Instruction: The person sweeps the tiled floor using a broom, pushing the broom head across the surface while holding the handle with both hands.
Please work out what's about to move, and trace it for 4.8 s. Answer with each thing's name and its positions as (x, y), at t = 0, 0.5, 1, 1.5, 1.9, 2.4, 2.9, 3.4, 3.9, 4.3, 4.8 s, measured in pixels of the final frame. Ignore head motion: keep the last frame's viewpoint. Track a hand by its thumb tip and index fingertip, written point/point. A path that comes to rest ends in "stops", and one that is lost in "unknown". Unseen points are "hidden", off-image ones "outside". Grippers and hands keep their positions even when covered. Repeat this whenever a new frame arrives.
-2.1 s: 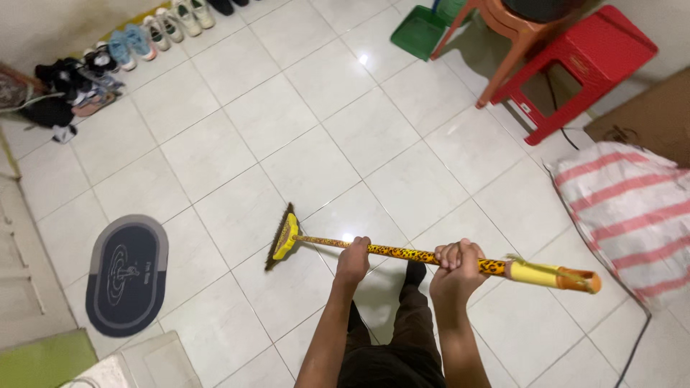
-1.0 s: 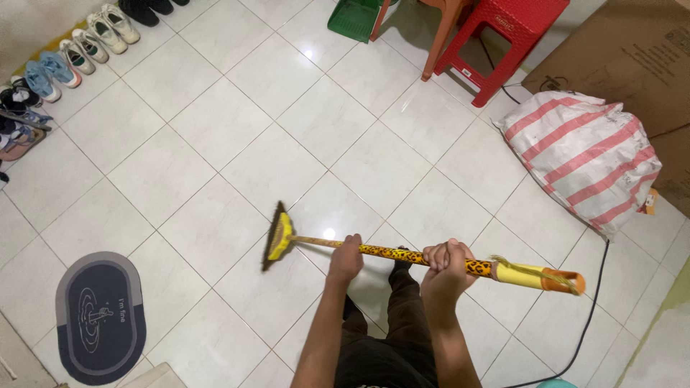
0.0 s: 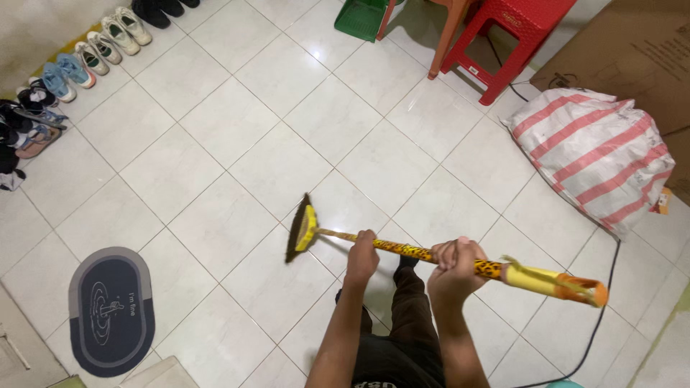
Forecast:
yellow broom with leopard-print handle: (392, 247) (393, 250) (397, 251) (383, 243) (392, 237) (391, 216) (421, 185) (407, 202) (437, 170) (418, 194) (426, 188)
left hand: (368, 246)/(373, 240) (366, 250)/(373, 243) (375, 251)/(380, 243) (357, 248)/(362, 241) (370, 241)/(374, 234) (365, 230)/(368, 220) (396, 205)/(395, 195) (383, 222)/(382, 213) (409, 192)/(409, 183) (394, 216)/(392, 208) (400, 208)/(399, 200)
right hand: (460, 242)/(458, 267) (482, 241)/(481, 265) (467, 246)/(464, 274) (457, 225)/(456, 249) (458, 216)/(461, 241) (453, 173)/(459, 193) (482, 132)/(493, 151) (456, 154)/(470, 169) (508, 106)/(520, 123) (472, 140)/(486, 155) (489, 125)/(500, 142)

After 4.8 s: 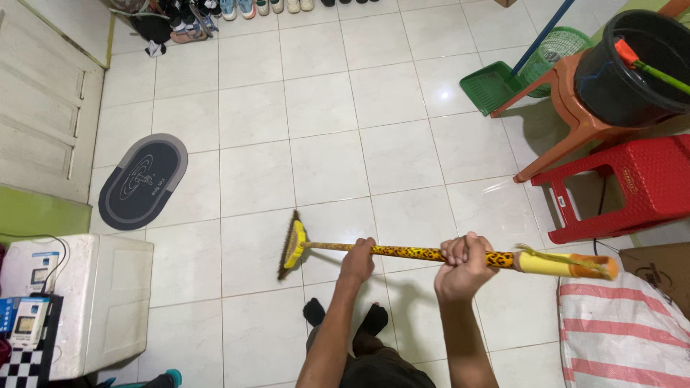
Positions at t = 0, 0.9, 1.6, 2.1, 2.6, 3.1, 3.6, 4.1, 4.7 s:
yellow broom with leopard-print handle: (390, 251) (385, 251) (394, 251) (345, 250) (402, 238) (386, 236) (434, 216) (415, 226) (454, 210)
left hand: (368, 254)/(372, 247) (365, 254)/(370, 247) (377, 251)/(383, 245) (331, 253)/(336, 246) (383, 242)/(386, 236) (362, 245)/(366, 237) (406, 227)/(409, 219) (387, 241)/(388, 231) (421, 223)/(423, 216)
right hand: (471, 236)/(470, 258) (469, 242)/(466, 269) (477, 254)/(470, 281) (404, 239)/(400, 263) (481, 222)/(477, 246) (449, 210)/(452, 230) (513, 184)/(517, 205) (484, 187)/(491, 205) (546, 166)/(552, 188)

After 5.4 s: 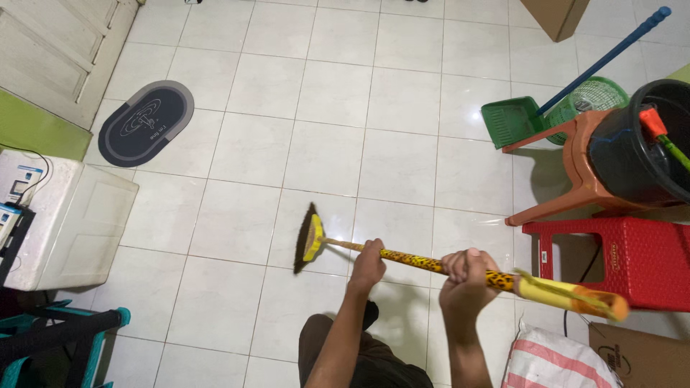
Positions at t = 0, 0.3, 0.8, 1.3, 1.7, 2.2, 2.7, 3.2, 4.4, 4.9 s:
yellow broom with leopard-print handle: (398, 257) (408, 251) (371, 258) (409, 255) (360, 264) (398, 277) (363, 317) (405, 330) (428, 285) (421, 273)
left hand: (378, 258)/(381, 250) (384, 253)/(387, 247) (351, 263)/(355, 254) (387, 257)/(392, 251) (339, 268)/(344, 260) (375, 273)/(380, 268) (341, 309)/(347, 298) (381, 312)/(386, 302) (396, 283)/(403, 275) (391, 271)/(395, 261)
right hand: (472, 252)/(471, 277) (508, 242)/(505, 268) (443, 244)/(442, 269) (513, 247)/(509, 276) (431, 251)/(429, 274) (494, 275)/(489, 301) (431, 328)/(426, 354) (505, 367)/outside (539, 282)/(537, 308) (503, 266)/(502, 290)

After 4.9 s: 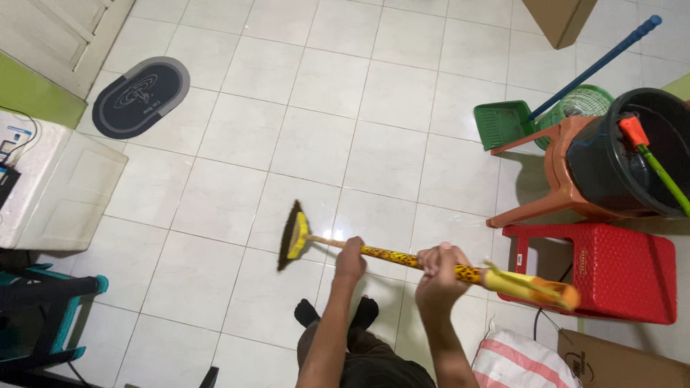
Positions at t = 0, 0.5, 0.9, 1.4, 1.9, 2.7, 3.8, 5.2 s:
yellow broom with leopard-print handle: (378, 253) (371, 242) (326, 244) (346, 248) (297, 241) (301, 229) (316, 234) (339, 235)
left hand: (356, 254)/(361, 244) (351, 246)/(355, 239) (314, 249)/(318, 239) (336, 248)/(342, 241) (287, 241)/(295, 234) (290, 229)/(301, 217) (307, 230)/(318, 223) (331, 232)/(340, 229)
right hand: (445, 244)/(441, 267) (457, 233)/(452, 255) (383, 238)/(377, 262) (418, 258)/(403, 283) (341, 248)/(328, 267) (357, 248)/(342, 266) (359, 256)/(344, 273) (397, 263)/(379, 283)

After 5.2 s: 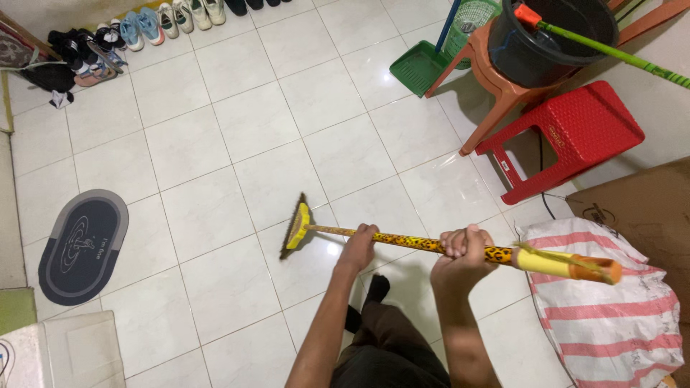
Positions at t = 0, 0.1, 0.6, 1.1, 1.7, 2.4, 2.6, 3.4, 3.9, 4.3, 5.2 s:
yellow broom with leopard-print handle: (391, 239) (383, 234) (372, 213) (353, 217) (333, 253) (327, 275) (316, 274) (323, 314) (348, 352) (332, 335) (318, 340)
left hand: (371, 242)/(376, 235) (364, 237)/(368, 230) (353, 220)/(356, 213) (338, 222)/(343, 214) (325, 244)/(333, 238) (318, 256)/(331, 257) (305, 259)/(317, 256) (311, 287)/(329, 283) (337, 323)/(350, 321) (318, 307)/(334, 304) (308, 313)/(321, 308)
right hand: (473, 227)/(471, 252) (461, 219)/(461, 242) (447, 194)/(448, 218) (427, 229)/(416, 253) (371, 288)/(351, 301) (375, 337)/(352, 351) (355, 324)/(334, 342) (362, 387)/outside outside outside outside

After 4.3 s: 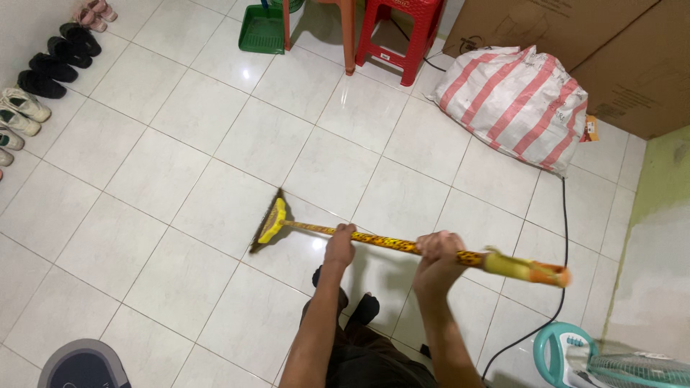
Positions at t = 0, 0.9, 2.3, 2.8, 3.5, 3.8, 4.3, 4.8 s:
yellow broom with leopard-print handle: (371, 239) (365, 251) (387, 194) (343, 192) (336, 185) (340, 179) (361, 139) (369, 136)
left hand: (346, 244)/(355, 232) (342, 255)/(348, 244) (366, 207)/(371, 200) (329, 212)/(332, 203) (326, 210)/(326, 200) (331, 205)/(329, 196) (348, 171)/(346, 163) (358, 168)/(354, 159)
right hand: (443, 235)/(444, 258) (439, 248)/(441, 272) (463, 149)/(469, 173) (393, 136)/(402, 156) (375, 121)/(386, 136) (368, 119)/(382, 135) (396, 59)/(410, 73) (395, 70)/(411, 79)

